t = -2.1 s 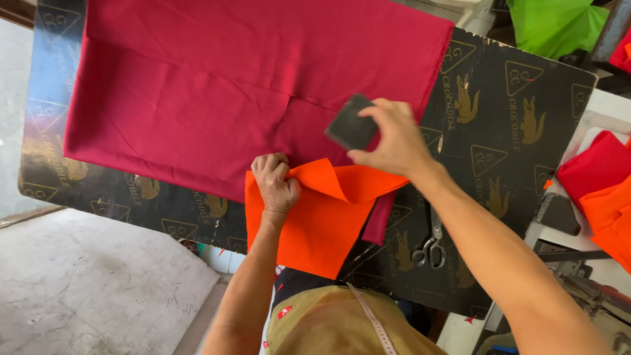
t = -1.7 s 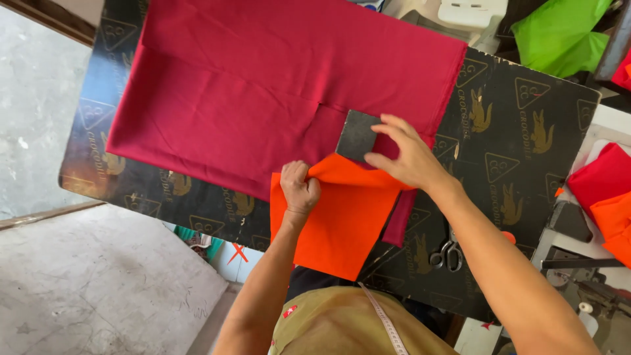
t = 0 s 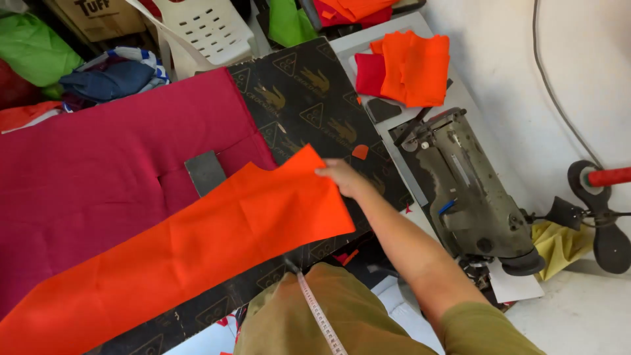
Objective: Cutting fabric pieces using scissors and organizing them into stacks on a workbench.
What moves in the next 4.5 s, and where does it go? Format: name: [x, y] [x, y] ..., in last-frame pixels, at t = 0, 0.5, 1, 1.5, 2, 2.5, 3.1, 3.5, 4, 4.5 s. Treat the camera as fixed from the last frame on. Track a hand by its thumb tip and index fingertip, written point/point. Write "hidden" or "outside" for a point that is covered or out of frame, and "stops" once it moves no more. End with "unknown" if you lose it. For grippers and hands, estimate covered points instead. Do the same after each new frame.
long orange trouser-shaped fabric panel: [187, 251] [246, 237] [257, 235] [252, 240] [250, 242] [257, 229] [236, 244] [227, 245] [232, 252] [249, 231]
bunch of orange cut fabric pieces: [414, 67] [414, 67] [414, 67] [423, 66] [412, 68] [365, 127] [296, 215] [296, 220] [296, 220] [294, 205]
small orange fabric piece: hidden hidden hidden hidden hidden hidden [392, 49] [392, 49] [382, 32] [295, 212]
right hand: [310, 171]/[311, 163] [321, 197]/[320, 198] [346, 180]/[347, 175] [431, 52]/[467, 54] [422, 64]/[436, 60] unknown

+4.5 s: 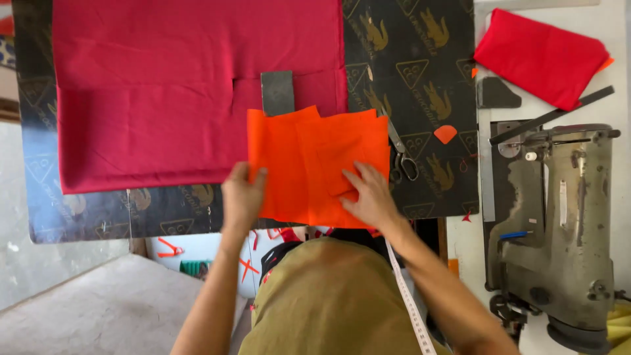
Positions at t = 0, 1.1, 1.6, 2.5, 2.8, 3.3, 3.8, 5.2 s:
dark gray rectangular weight: [277, 93] [277, 93] [277, 93] [277, 93] [277, 93] [277, 93] [271, 95] [303, 94]
metal tailor's scissors: [398, 146] [398, 146] [398, 146] [398, 146] [390, 153] [390, 160] [286, 206] [264, 211]
long orange trouser-shaped fabric panel: [291, 168] [413, 138] [489, 46] hidden hidden hidden hidden hidden
left hand: [266, 172]/[260, 171] [397, 143]/[405, 128] [445, 26]/[458, 36] [251, 150]/[240, 137] [228, 150]/[214, 129] [239, 149]/[224, 121] [267, 118]/[262, 78] [242, 160]/[224, 125]
right hand: [352, 193]/[351, 167] [449, 144]/[416, 133] [537, 37]/[515, 37] [393, 106]/[394, 94] [377, 171]/[388, 152] [375, 177]/[381, 174] [273, 230]/[280, 238] [246, 230]/[257, 235]

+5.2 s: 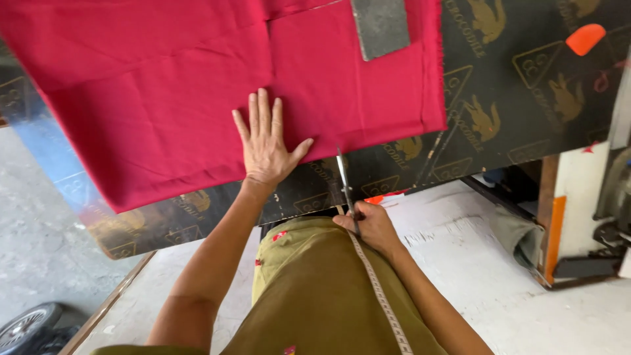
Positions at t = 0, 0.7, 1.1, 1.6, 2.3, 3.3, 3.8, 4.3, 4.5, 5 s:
metal tailor's scissors: [346, 189] [344, 184] [345, 186] [343, 173] [337, 144] [334, 107] [336, 91] [334, 79] [330, 79] [327, 77]
right hand: [337, 220]/[349, 220] [331, 217]/[345, 218] [333, 214]/[348, 224] [329, 200]/[345, 213] [322, 172]/[340, 186] [327, 135]/[350, 144] [336, 123]/[359, 123] [338, 114]/[362, 107] [336, 114]/[359, 106] [332, 109]/[357, 103]

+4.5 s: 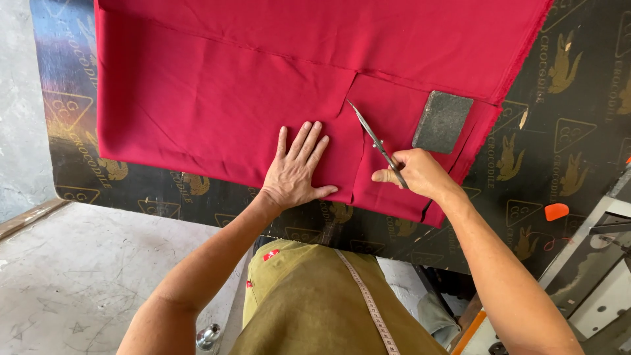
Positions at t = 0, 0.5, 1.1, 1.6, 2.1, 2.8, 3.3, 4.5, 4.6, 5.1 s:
metal tailor's scissors: [377, 144] [377, 142] [452, 201] [492, 216] stops
large crimson fabric sheet: [291, 74] [291, 74] [274, 56] [260, 49] [215, 67] [207, 116] [184, 114] [244, 115] [253, 102] [212, 70]
right hand: [372, 179]/[392, 181] [372, 175]/[393, 179] [432, 226]/[442, 239] [459, 241]/[481, 235] [279, 200]/[257, 188] [253, 228]/[256, 215] [299, 154]/[297, 149] [313, 246]/[324, 230] [315, 245]/[324, 230] [255, 223]/[274, 191]

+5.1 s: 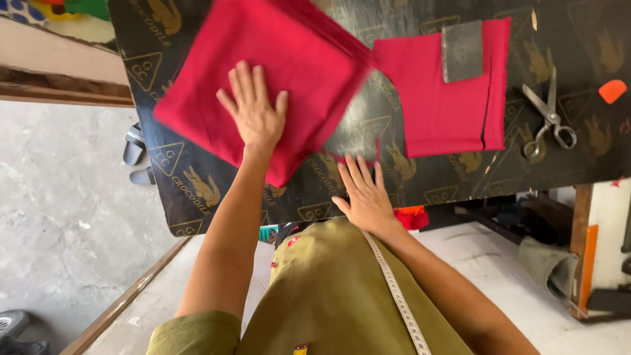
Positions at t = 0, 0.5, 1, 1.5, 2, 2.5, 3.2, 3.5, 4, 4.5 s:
metal tailor's scissors: [551, 117] [551, 117] [540, 120] [504, 170] [304, 171] [473, 262] [581, 231] [572, 180] [534, 80] [517, 60]
large crimson fabric sheet: [266, 79] [223, 88] [229, 92] [223, 91] [211, 100] [218, 93] [252, 98] stops
narrow crimson edge strip: [497, 87] [497, 87] [497, 87] [497, 87] [497, 87] [497, 87] [517, 99] [581, 153] stops
thin crimson fabric sliver: [357, 161] [345, 153] [345, 153] [345, 153] [345, 153] [471, 202] hidden hidden hidden hidden
left hand: [284, 92]/[258, 67] [299, 142]/[290, 118] [383, 173]/[388, 148] [277, 121]/[263, 94] [270, 115]/[251, 91] [296, 116]/[284, 93] [529, 175]/[536, 145] [508, 127]/[518, 106] [496, 54]/[498, 33] [497, 52]/[500, 31]
right hand: [334, 197]/[341, 163] [480, 174]/[502, 160] [536, 151]/[549, 139] [500, 184]/[488, 190] [301, 191]/[309, 205] [462, 272]/[454, 282] [551, 246]/[557, 266] [548, 203]/[557, 221] [523, 101]/[528, 120] [501, 79]/[510, 96]

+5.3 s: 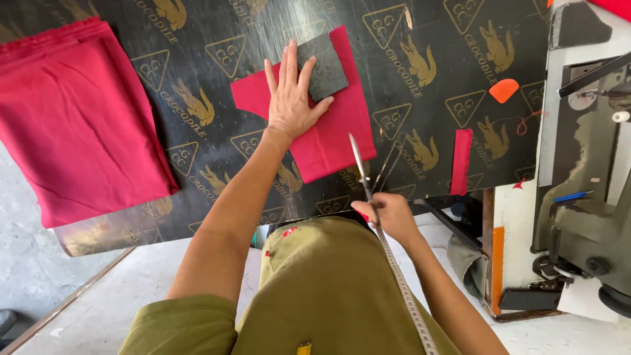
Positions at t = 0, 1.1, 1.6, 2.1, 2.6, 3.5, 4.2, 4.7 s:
dark gray rectangular weight: [319, 67] [296, 78] stops
metal tailor's scissors: [364, 179] [383, 206] [377, 194] [378, 191] [380, 191] [382, 187] [383, 189] [380, 180]
crimson cut piece with curved edge: [320, 118] [311, 108] stops
left hand: [333, 97]/[313, 58] [347, 145]/[348, 120] [356, 158]/[352, 119] [353, 146]/[349, 112] [353, 155]/[352, 109] stops
right hand: [359, 208]/[379, 221] [372, 232]/[386, 246] [366, 220]/[382, 228] [367, 217]/[386, 226] [368, 215]/[393, 227] [369, 212]/[400, 219] [373, 213]/[400, 222] [368, 205]/[384, 216]

